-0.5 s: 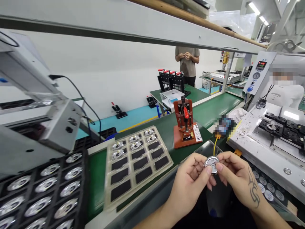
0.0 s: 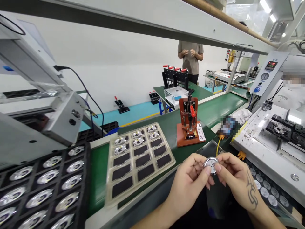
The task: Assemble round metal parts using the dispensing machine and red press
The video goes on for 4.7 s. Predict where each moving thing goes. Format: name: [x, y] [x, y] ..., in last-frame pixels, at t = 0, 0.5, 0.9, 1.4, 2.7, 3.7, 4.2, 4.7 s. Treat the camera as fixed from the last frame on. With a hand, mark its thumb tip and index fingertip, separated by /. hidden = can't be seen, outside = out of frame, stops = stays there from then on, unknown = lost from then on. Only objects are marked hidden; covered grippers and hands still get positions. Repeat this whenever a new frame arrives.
round chrome housing: [212, 165] [223, 163] [228, 164] [233, 168] [250, 181] [253, 191] stops
silver disc with black back: [212, 165] [223, 164] [228, 165] [234, 168] hidden [253, 193] stops
left hand: [215, 166]/[209, 170] [230, 171]/[223, 165] [234, 166]/[228, 167] [239, 168]/[233, 171] [238, 185]/[248, 190] [255, 191]/[248, 192] [254, 190]/[246, 193] [253, 191]/[247, 192]
right hand: [214, 163]/[213, 164] [226, 161]/[225, 163] [231, 163]/[229, 165] [237, 166]/[234, 168] [259, 187]/[258, 182] [256, 193]/[253, 191] stops

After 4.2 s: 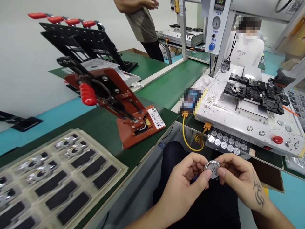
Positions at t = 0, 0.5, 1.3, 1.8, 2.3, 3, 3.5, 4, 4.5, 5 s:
round chrome housing: [212, 169] [213, 169] [213, 169] [213, 168] [213, 167] [213, 166] [213, 162] [213, 161] [210, 156] [211, 157]
left hand: [214, 169]/[209, 171] [212, 170]/[209, 171] [214, 171]/[210, 172] [214, 171]/[210, 171] [216, 171]/[215, 176] [216, 171]/[213, 177] [216, 169]/[214, 173] [216, 167]/[214, 168] [213, 160]/[210, 164] [212, 162]/[210, 167]
right hand: [216, 169]/[212, 168] [216, 169]/[213, 167] [216, 169]/[213, 167] [217, 169]/[214, 168] [217, 168]/[213, 164] [218, 167]/[216, 160] [220, 168]/[215, 164] [221, 169]/[220, 170] [227, 172]/[221, 176] [230, 177]/[219, 185]

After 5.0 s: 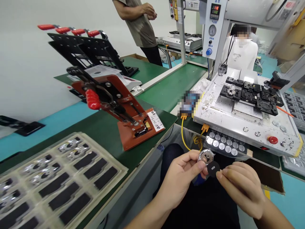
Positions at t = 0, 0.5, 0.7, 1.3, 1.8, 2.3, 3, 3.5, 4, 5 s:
silver disc with black back: [213, 169] [212, 163] [211, 160] [210, 160] [210, 161] [210, 159] [208, 161] stops
left hand: [207, 162]/[206, 167] [209, 162]/[208, 162] [213, 165]/[211, 162] [214, 167]/[211, 162] [214, 168]/[212, 162] [213, 164]/[213, 161] [211, 164]/[210, 157] [211, 167]/[212, 153] [209, 161]/[207, 162] [211, 164]/[205, 166]
right hand: [224, 176]/[214, 183] [218, 164]/[219, 167] [216, 161]/[216, 160] [215, 160]/[212, 159] [215, 160]/[214, 162] [214, 161]/[215, 164] [211, 159]/[210, 158] [210, 159]/[208, 157] [210, 159]/[209, 157] [209, 162]/[208, 159]

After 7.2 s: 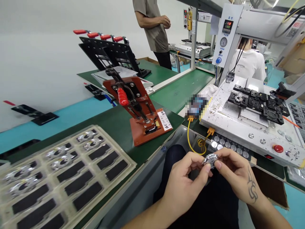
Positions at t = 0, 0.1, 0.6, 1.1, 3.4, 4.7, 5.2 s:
round chrome housing: [210, 160] [210, 160] [211, 162] [209, 159] hidden [251, 132] [252, 126]
silver disc with black back: [211, 162] [211, 162] [212, 163] [209, 160] [281, 131] [275, 131] [275, 131]
left hand: [209, 164]/[207, 169] [209, 164]/[207, 170] [215, 162]/[207, 167] [208, 160]/[207, 162] unknown
right hand: [214, 162]/[211, 159] [214, 161]/[211, 160] [215, 163]/[210, 160] [209, 159]/[207, 159] [282, 128]/[278, 131] [247, 140]/[244, 128] [243, 133]/[248, 121]

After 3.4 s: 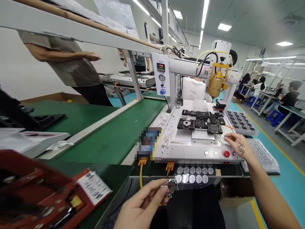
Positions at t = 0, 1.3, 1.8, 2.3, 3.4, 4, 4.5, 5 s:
round chrome housing: hidden [200, 156] [198, 150] [204, 134] [186, 124] stops
round chrome housing: [187, 123] [187, 123] [187, 123] [187, 123] [172, 116] [159, 135] [158, 163] [187, 180]
right hand: [224, 137]/[224, 139] [202, 162]/[195, 154] [196, 158]/[195, 145] [202, 140]/[203, 133] [185, 124]/[186, 122] [184, 124]/[185, 122] [225, 130]/[222, 129] [236, 153]/[241, 153]

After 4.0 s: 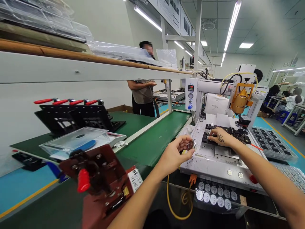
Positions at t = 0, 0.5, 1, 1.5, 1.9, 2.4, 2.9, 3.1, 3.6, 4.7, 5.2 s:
round chrome housing: [190, 146] [190, 171] [213, 194] [213, 198] [213, 198] [212, 198] [213, 198] [215, 197] [213, 202] [209, 205] [208, 203]
silver disc with black back: [246, 160] [246, 160] [246, 160] [246, 160] [246, 160] [246, 160] [246, 160] [246, 160] [247, 160] [228, 204] [223, 201]
left hand: [194, 151]/[192, 141] [192, 177]/[189, 162] [214, 205]/[214, 187] [215, 213]/[214, 193] [216, 213]/[214, 193] [216, 213]/[214, 194] [215, 212]/[213, 193] [219, 210]/[213, 192] [219, 217]/[212, 195] [216, 223]/[210, 201] [214, 218]/[209, 196]
right hand: [208, 137]/[209, 135] [253, 148]/[249, 147] [267, 179]/[274, 180] [268, 180]/[273, 181] [268, 179]/[274, 181] [268, 179]/[274, 181] [268, 176]/[272, 179] [259, 165]/[258, 167] [245, 159]/[251, 161] [227, 203]/[231, 205] [224, 195]/[229, 206]

